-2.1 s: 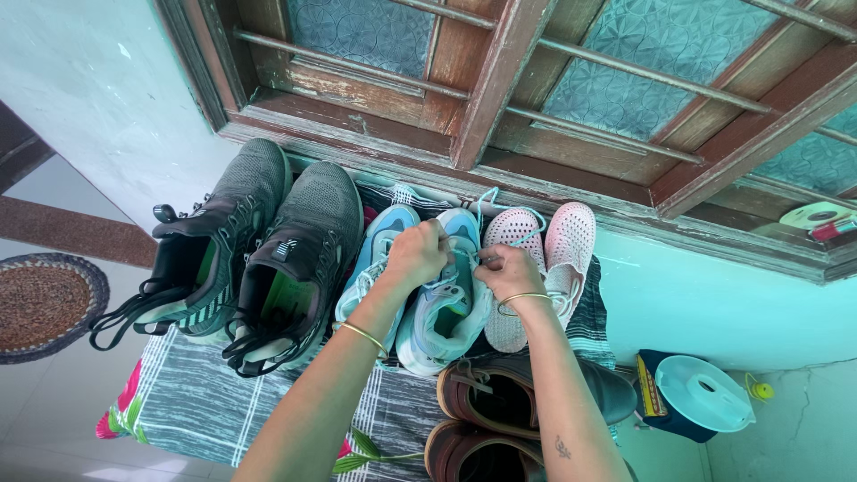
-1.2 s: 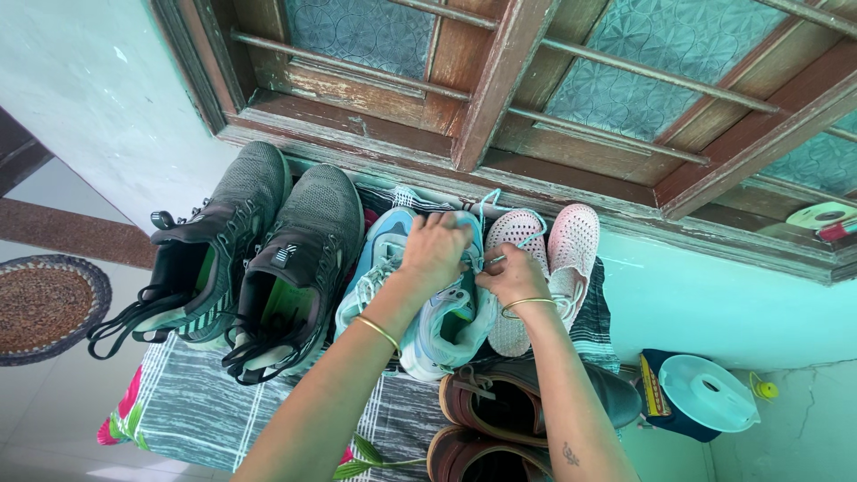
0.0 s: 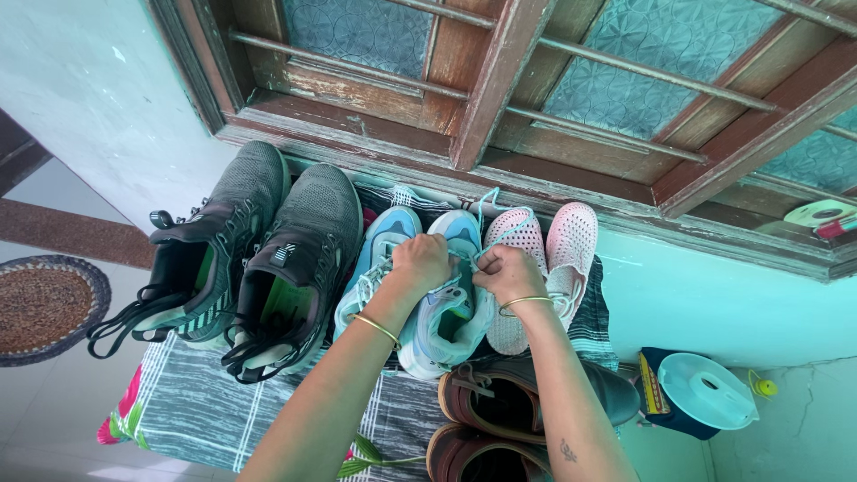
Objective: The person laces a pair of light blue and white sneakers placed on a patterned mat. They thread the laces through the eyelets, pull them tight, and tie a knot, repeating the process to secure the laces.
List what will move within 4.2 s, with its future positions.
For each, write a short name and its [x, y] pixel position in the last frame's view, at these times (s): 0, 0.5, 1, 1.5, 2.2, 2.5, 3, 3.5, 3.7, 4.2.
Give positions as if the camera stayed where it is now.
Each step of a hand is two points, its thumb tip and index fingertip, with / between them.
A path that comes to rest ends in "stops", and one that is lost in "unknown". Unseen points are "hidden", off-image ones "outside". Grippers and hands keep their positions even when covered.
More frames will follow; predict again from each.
left hand: [459, 264]/[438, 250] [468, 260]/[458, 253] [475, 260]/[467, 252] [468, 256]/[447, 238] [462, 262]/[459, 256] [451, 248]/[457, 255] [464, 260]/[467, 242] [470, 274]/[468, 251] [465, 269]/[465, 247] [449, 240]/[450, 239]

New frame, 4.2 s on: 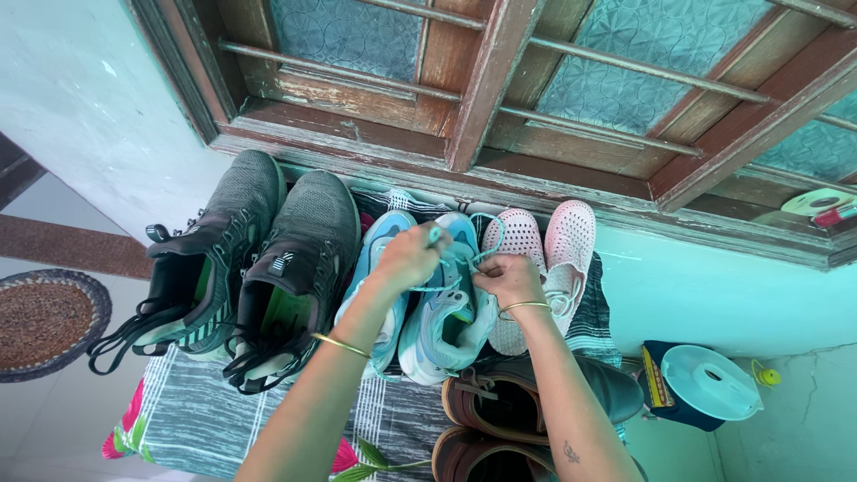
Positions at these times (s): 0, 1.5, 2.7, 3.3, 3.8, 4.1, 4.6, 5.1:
light blue shoelace: [466, 260] [462, 241] [467, 227] [461, 239] [452, 241] [452, 242] [430, 216] [435, 235]
left hand: [445, 242]/[447, 241] [448, 190]/[452, 211] [458, 300]/[449, 250] [454, 284]/[448, 258] [456, 260]/[439, 254] [449, 260]/[431, 255] [428, 220]/[411, 224] [447, 259]/[440, 239]
right hand: [475, 280]/[479, 271] [475, 283]/[478, 266] [466, 246]/[467, 239] [462, 236]/[465, 233] [461, 277]/[461, 263] [462, 276]/[463, 260] [460, 274]/[460, 263] [455, 282]/[463, 265]

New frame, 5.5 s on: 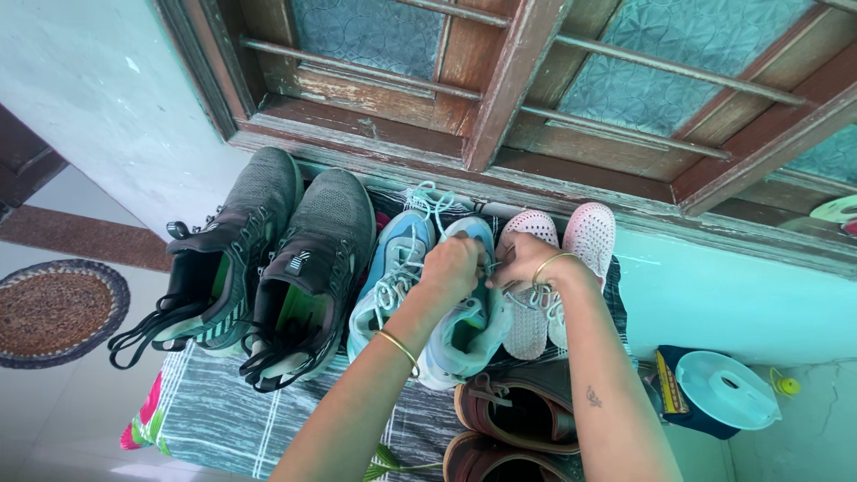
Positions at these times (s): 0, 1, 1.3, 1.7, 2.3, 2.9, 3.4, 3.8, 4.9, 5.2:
light blue shoelace: [453, 233] [444, 213] [442, 221] [438, 224] [443, 233] [439, 239] [437, 239] [437, 245] [475, 233] [482, 230]
left hand: [475, 276]/[479, 263] [471, 254]/[461, 236] [477, 290]/[469, 285] [471, 293]/[473, 293] [482, 292]/[484, 288] [476, 303]/[475, 298] [481, 315]/[478, 306] [490, 310]/[486, 301] [491, 167]/[469, 189] [493, 172]/[475, 192]
right hand: [493, 288]/[497, 262] [469, 266]/[466, 251] [469, 265]/[459, 265] [473, 276]/[463, 264] [445, 232]/[453, 230] [455, 263]/[454, 257] [446, 250]/[449, 246] [449, 267]/[452, 260] [452, 273]/[467, 265] [451, 270]/[458, 268]

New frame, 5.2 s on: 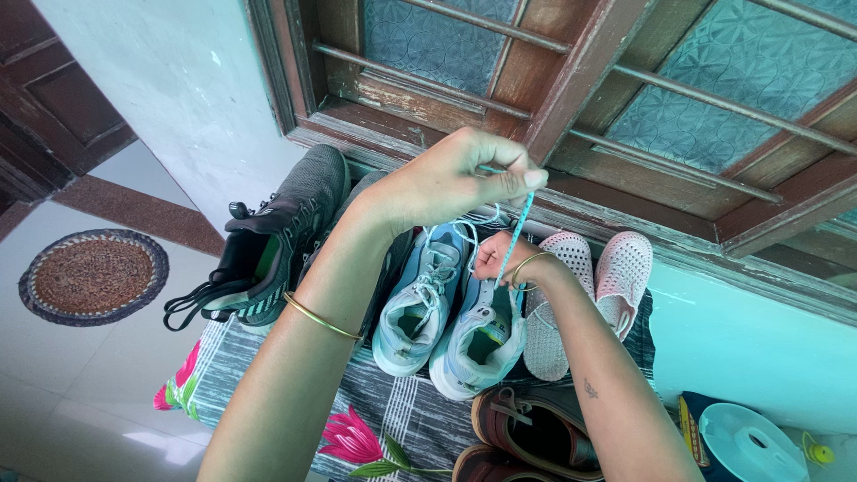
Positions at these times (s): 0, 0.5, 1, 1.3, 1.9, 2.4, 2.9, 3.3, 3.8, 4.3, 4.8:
light blue shoelace: [514, 241] [537, 258] [503, 303] [497, 300] [509, 298] [495, 294] [526, 300] [501, 282] [505, 285] [494, 287] [505, 295]
left hand: [539, 183]/[517, 201] [539, 214]/[523, 221] [499, 348]/[479, 300] [470, 319]/[473, 301] [467, 317]/[470, 304] [469, 313]/[471, 306] [477, 319]/[475, 301] [504, 316]/[471, 307] [508, 318]/[476, 306] [502, 301]/[473, 271] [491, 296]/[472, 276]
right hand: [476, 278]/[483, 277] [510, 269]/[518, 282] [510, 304]/[516, 296] [511, 309]/[514, 308] [516, 284]/[524, 288] [500, 296]/[503, 290] [558, 270]/[562, 281] [506, 296]/[504, 286] [509, 289]/[508, 283] [506, 285]/[508, 285] [521, 293]/[516, 308]

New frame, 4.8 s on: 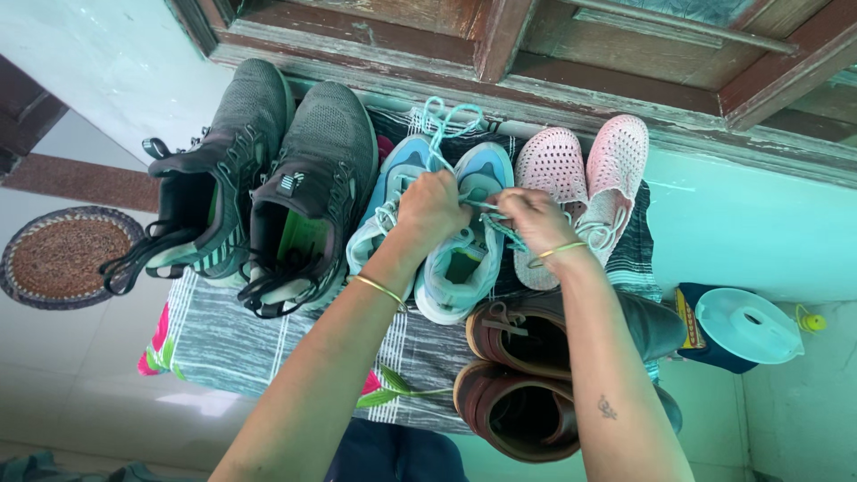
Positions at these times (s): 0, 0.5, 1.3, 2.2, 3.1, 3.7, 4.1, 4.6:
light blue shoelace: [483, 208] [463, 189] [487, 212] [464, 194] [463, 197] [461, 196] [471, 209] [469, 203]
left hand: [468, 210]/[446, 193] [463, 207]/[449, 194] [455, 203]/[446, 194] [454, 206]/[445, 197] [455, 207]/[444, 197] [453, 208]/[444, 198] [455, 209]/[446, 200] [465, 213]/[455, 135]
right hand: [499, 202]/[497, 219] [470, 202]/[482, 178] [526, 220]/[519, 226] [476, 209]/[479, 204] [472, 208]/[480, 205] [466, 208]/[466, 200] [477, 218]/[485, 214] [477, 209]/[470, 202]

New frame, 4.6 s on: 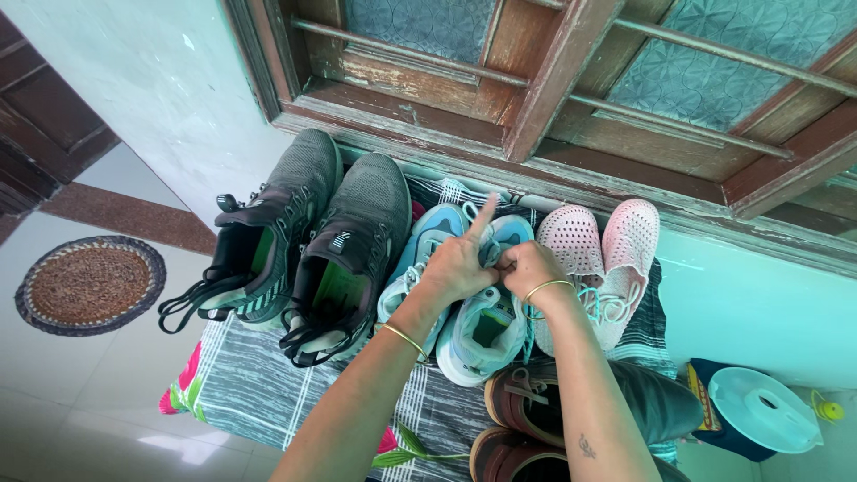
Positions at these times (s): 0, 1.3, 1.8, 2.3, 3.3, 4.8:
light blue shoelace: [498, 269] [507, 260] [502, 258] [506, 257] [516, 258] [512, 246]
left hand: [495, 278]/[490, 207] [504, 262]/[487, 252] [505, 263]/[496, 255] [515, 268]/[493, 258] [517, 268]/[499, 258] [507, 264]/[496, 244]
right hand: [505, 275]/[498, 267] [511, 278]/[511, 274] [511, 278]/[511, 273] [508, 274]/[509, 264] [510, 272]/[512, 263] [512, 265]/[520, 240]

